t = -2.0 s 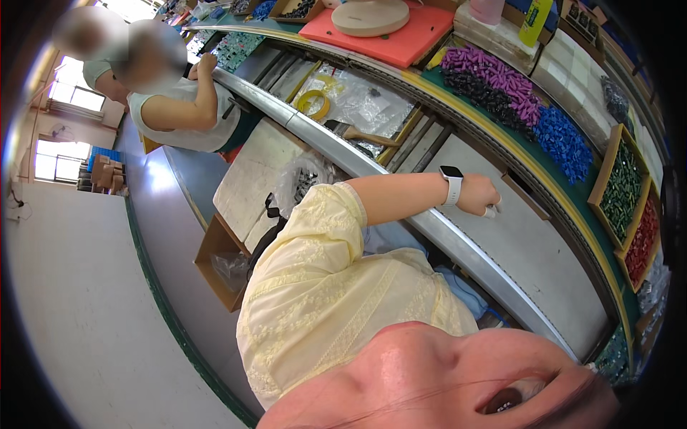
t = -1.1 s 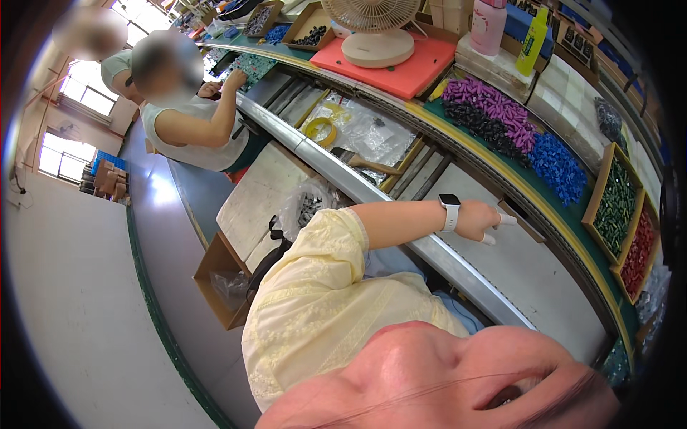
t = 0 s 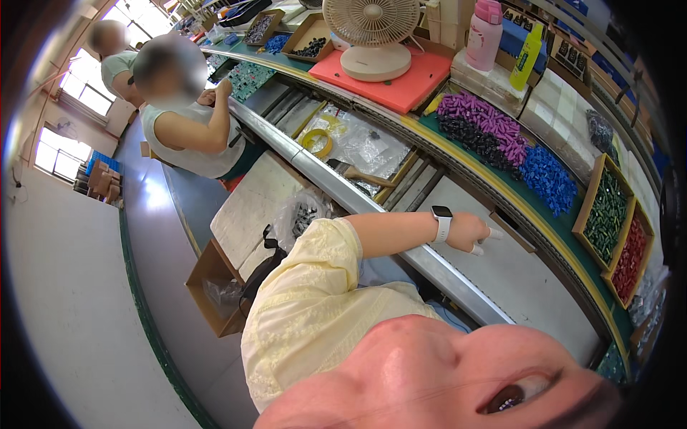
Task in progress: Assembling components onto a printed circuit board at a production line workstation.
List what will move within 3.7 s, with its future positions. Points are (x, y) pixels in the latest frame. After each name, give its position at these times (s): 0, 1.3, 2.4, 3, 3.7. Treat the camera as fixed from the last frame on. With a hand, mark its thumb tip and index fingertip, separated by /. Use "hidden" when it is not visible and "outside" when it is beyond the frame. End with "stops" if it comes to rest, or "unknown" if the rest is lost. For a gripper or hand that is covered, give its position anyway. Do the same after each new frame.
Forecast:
left hand: (478, 254)/(500, 234) (487, 245)/(506, 221) (385, 288)/(472, 332) (503, 249)/(531, 252) (492, 223)/(499, 214)

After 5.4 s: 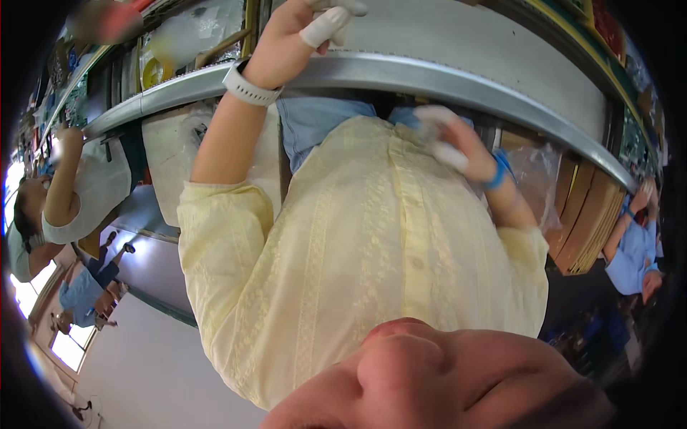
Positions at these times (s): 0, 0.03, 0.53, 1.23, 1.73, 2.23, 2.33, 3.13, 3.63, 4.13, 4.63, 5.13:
left hand: (340, 12)/outside (336, 23)/outside (330, 73)/(325, 34) (374, 21)/outside (424, 12)/outside (424, 34)/(420, 22) (424, 35)/(422, 23) (435, 33)/(454, 3) (429, 31)/outside (300, 42)/(320, 39) outside (406, 23)/(404, 9)
right hand: (446, 154)/(435, 117) (426, 140)/(412, 111) (378, 104)/(369, 109) (463, 83)/(437, 75) (450, 8)/outside (446, 25)/(435, 9) (445, 25)/(434, 10) (453, 24)/(442, 12) (447, 28)/(437, 15) (421, 15)/(380, 26) outside/(398, 3) (423, 42)/(412, 30)

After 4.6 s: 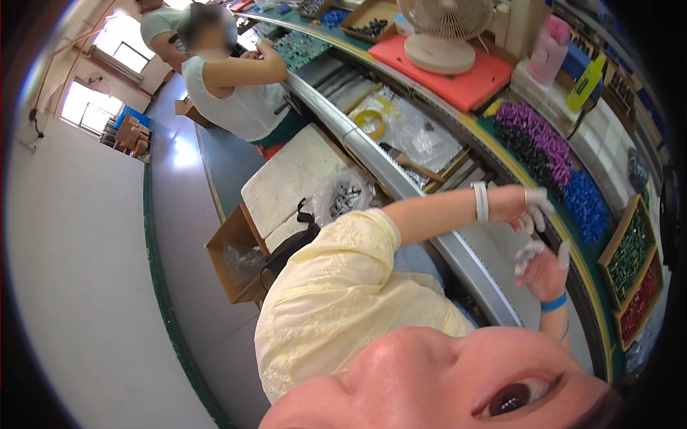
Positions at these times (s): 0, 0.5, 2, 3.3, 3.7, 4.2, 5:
left hand: (543, 190)/(548, 216) (518, 255)/(524, 245) (518, 252)/(523, 246) (459, 267)/(478, 240) (461, 266)/(481, 244) (482, 252)/(500, 236) (435, 163)/(445, 139)
right hand: (563, 239)/(528, 246) (516, 273)/(517, 261) (516, 274)/(523, 251) (469, 294)/(448, 282) (480, 335)/(482, 313) (533, 316)/(520, 277) (579, 308)/(560, 272)

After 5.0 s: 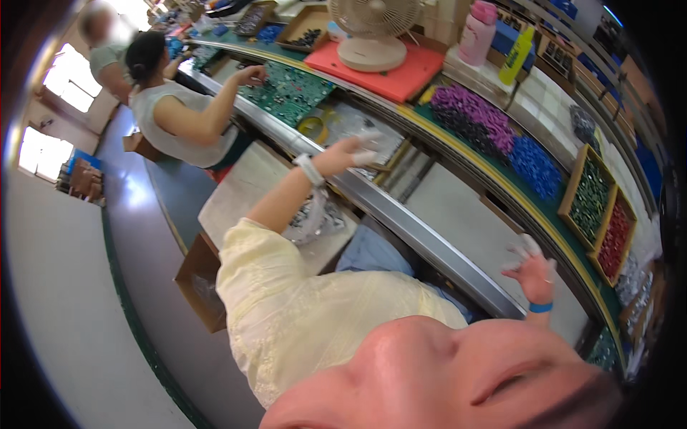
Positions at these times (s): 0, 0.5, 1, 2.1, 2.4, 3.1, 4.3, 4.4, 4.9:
green circuit board panel: (286, 92) (294, 96) (293, 98) (358, 134) (397, 156) (434, 188) stops
small blue component: hidden hidden hidden hidden hidden hidden (477, 177) (476, 179) (475, 190)
left hand: (376, 159)/(382, 135) (270, 105)/(269, 96) (261, 97)/(261, 87) (316, 125)/(321, 114) (352, 146)/(358, 136) (515, 176)/(518, 172) (472, 181)/(476, 174) (470, 184)/(474, 177) (466, 193)/(470, 190)
right hand: (547, 257)/(519, 232) (480, 268)/(490, 253) (480, 267)/(488, 255) (535, 196)/(538, 183) (531, 189)/(532, 178) (530, 190)/(532, 182) (473, 203)/(473, 197) (474, 203)/(473, 198) (509, 193)/(510, 191)

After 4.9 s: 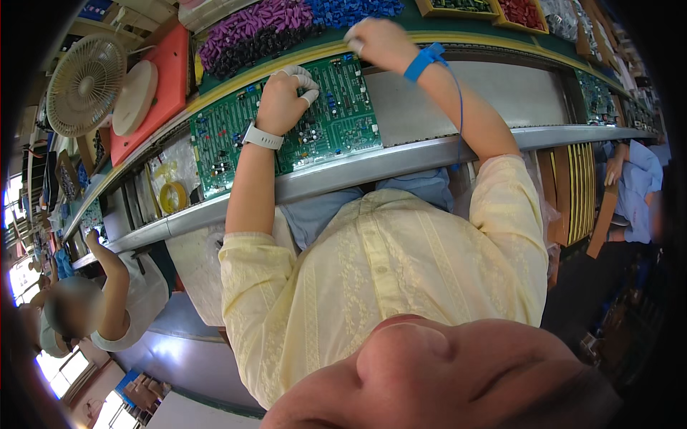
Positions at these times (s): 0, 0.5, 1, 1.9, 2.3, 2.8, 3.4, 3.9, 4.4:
purple capacitor: hidden hidden hidden hidden hidden (258, 93) (298, 159) (301, 161) (303, 160)
red capacitor: hidden hidden hidden hidden hidden hidden hidden (425, 68) (387, 127)
small blue component: (313, 89) (320, 93) (338, 100) stops
left hand: (314, 94)/(315, 88) (318, 96)/(317, 91) (309, 74)/(305, 64) (250, 13)/(246, 10) (232, 17)/(230, 9) (261, 89)/(259, 78) (295, 161)/(296, 156) (297, 161)/(299, 154) (301, 142)/(304, 116)
right hand: (354, 47)/(356, 44) (375, 24)/(380, 20) (346, 59)/(337, 55) (329, 90)/(324, 88) (330, 89)/(324, 87) (441, 6)/outside (503, 5)/outside (434, 77)/(421, 60) (393, 130)/(383, 121)

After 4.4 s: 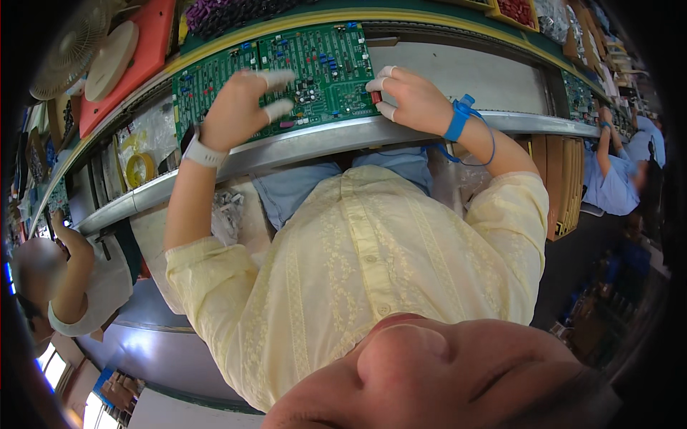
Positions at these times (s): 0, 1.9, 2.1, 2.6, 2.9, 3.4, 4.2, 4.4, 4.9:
green capacitor: hidden (394, 4) (348, 42) (285, 88) (288, 87) hidden hidden hidden hidden
left hand: (286, 105)/(292, 78) (349, 47)/(349, 31) (344, 52)/(339, 39) (292, 92)/(297, 82) (293, 91)/(299, 81) (302, 90)/(311, 82) (181, 207)/(174, 199) (194, 233)/(190, 228) (201, 229)/(196, 220)
right hand: (382, 100)/(372, 90) outside (357, 38)/(346, 37) (320, 69)/(316, 63) (324, 72)/(317, 64) (325, 74)/(320, 69) (331, 72)/(327, 66) stops

